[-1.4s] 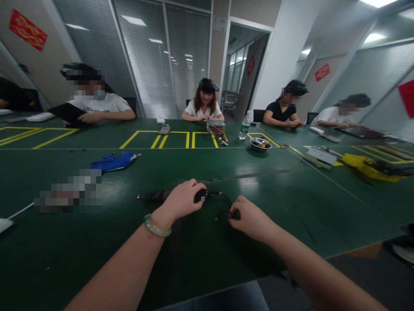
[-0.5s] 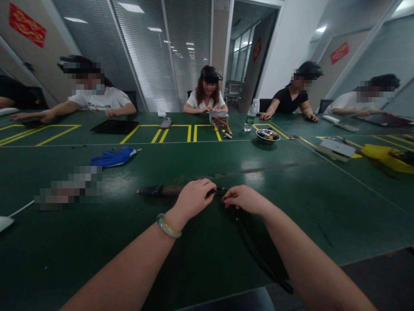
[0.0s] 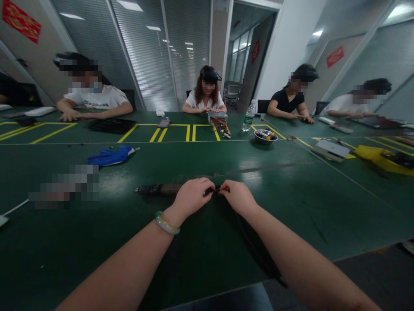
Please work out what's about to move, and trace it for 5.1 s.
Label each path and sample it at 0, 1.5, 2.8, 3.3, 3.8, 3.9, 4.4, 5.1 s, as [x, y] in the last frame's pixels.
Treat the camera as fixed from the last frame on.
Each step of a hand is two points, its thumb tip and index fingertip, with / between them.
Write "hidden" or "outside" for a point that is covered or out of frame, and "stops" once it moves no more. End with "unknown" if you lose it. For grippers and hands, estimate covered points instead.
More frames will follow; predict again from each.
black corded electric screwdriver: [179, 189] [171, 188] [330, 200] [312, 192] [303, 188] [302, 187] [176, 190] [174, 190]
left hand: [211, 193]/[214, 190] [214, 195]/[220, 191] [216, 205]/[222, 204] [215, 205]/[220, 204] [217, 202]/[225, 194] [217, 200]/[226, 185] [213, 188]/[215, 171] [213, 198]/[218, 186]

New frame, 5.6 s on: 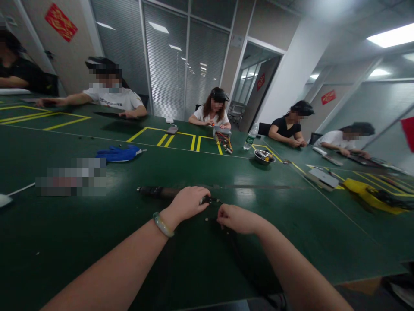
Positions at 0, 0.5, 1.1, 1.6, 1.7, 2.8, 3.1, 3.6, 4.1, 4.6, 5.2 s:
left hand: [208, 204]/[210, 198] [209, 202]/[210, 200] [209, 202]/[210, 200] [211, 201]/[211, 201] [212, 201]/[212, 200] [210, 202]/[211, 200] [209, 202]/[211, 201] [210, 201]/[211, 201] [209, 201]/[210, 201] [209, 201]/[211, 200] [212, 201]/[219, 194]
right hand: [220, 221]/[218, 222] [220, 206]/[219, 207] [215, 203]/[215, 203] [216, 200]/[216, 200] [216, 201]/[216, 200] [216, 203]/[215, 203] [217, 203]/[216, 204] [215, 202]/[215, 203] [216, 201]/[215, 203] [216, 200]/[215, 203] [217, 200]/[215, 200]

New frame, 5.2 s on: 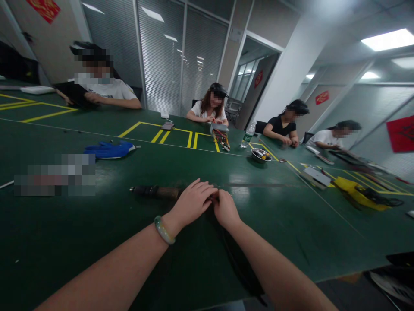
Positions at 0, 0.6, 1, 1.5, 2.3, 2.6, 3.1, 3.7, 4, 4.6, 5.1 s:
black corded electric screwdriver: [173, 193] [293, 203] hidden hidden [242, 188] [177, 193] [174, 194] [173, 202] [172, 202] [179, 190] [179, 189]
left hand: [211, 201]/[218, 193] [214, 214]/[221, 215] [213, 215]/[219, 215] [213, 214]/[219, 215] [213, 206]/[224, 203] [205, 193]/[212, 184] [200, 187]/[202, 184] [210, 210]/[206, 201] [210, 207]/[209, 200] [207, 202]/[209, 197] [206, 201]/[209, 198]
right hand: [215, 199]/[213, 199] [316, 224]/[317, 231] unknown

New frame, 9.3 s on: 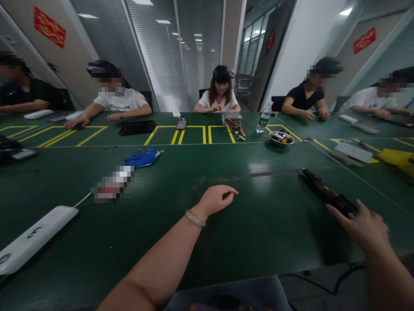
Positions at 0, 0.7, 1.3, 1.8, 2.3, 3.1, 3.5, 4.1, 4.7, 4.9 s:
black corded electric screwdriver: hidden [312, 190] [212, 190] [211, 192] [202, 192] [201, 198] [204, 199] [212, 189] stops
left hand: [233, 195]/[239, 194] [226, 185]/[231, 182] [241, 208]/[246, 206] [241, 200]/[243, 187] [230, 195]/[232, 183] [233, 206]/[233, 192] [236, 205]/[236, 195] [238, 199]/[241, 197] stops

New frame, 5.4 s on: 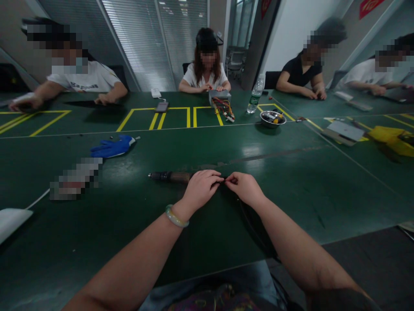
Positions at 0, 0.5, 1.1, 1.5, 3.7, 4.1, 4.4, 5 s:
black corded electric screwdriver: [187, 178] [187, 178] [187, 178] [187, 178] hidden [337, 174] [275, 163] [186, 184]
left hand: [218, 184]/[223, 180] [218, 184]/[223, 178] [217, 184]/[223, 181] [218, 184]/[222, 181] [222, 197]/[228, 197] [220, 193]/[227, 192] [213, 186]/[222, 180] [212, 184]/[218, 174]
right hand: [227, 183]/[227, 183] [227, 183]/[226, 183] [227, 182]/[227, 183] [227, 180]/[224, 174] unknown

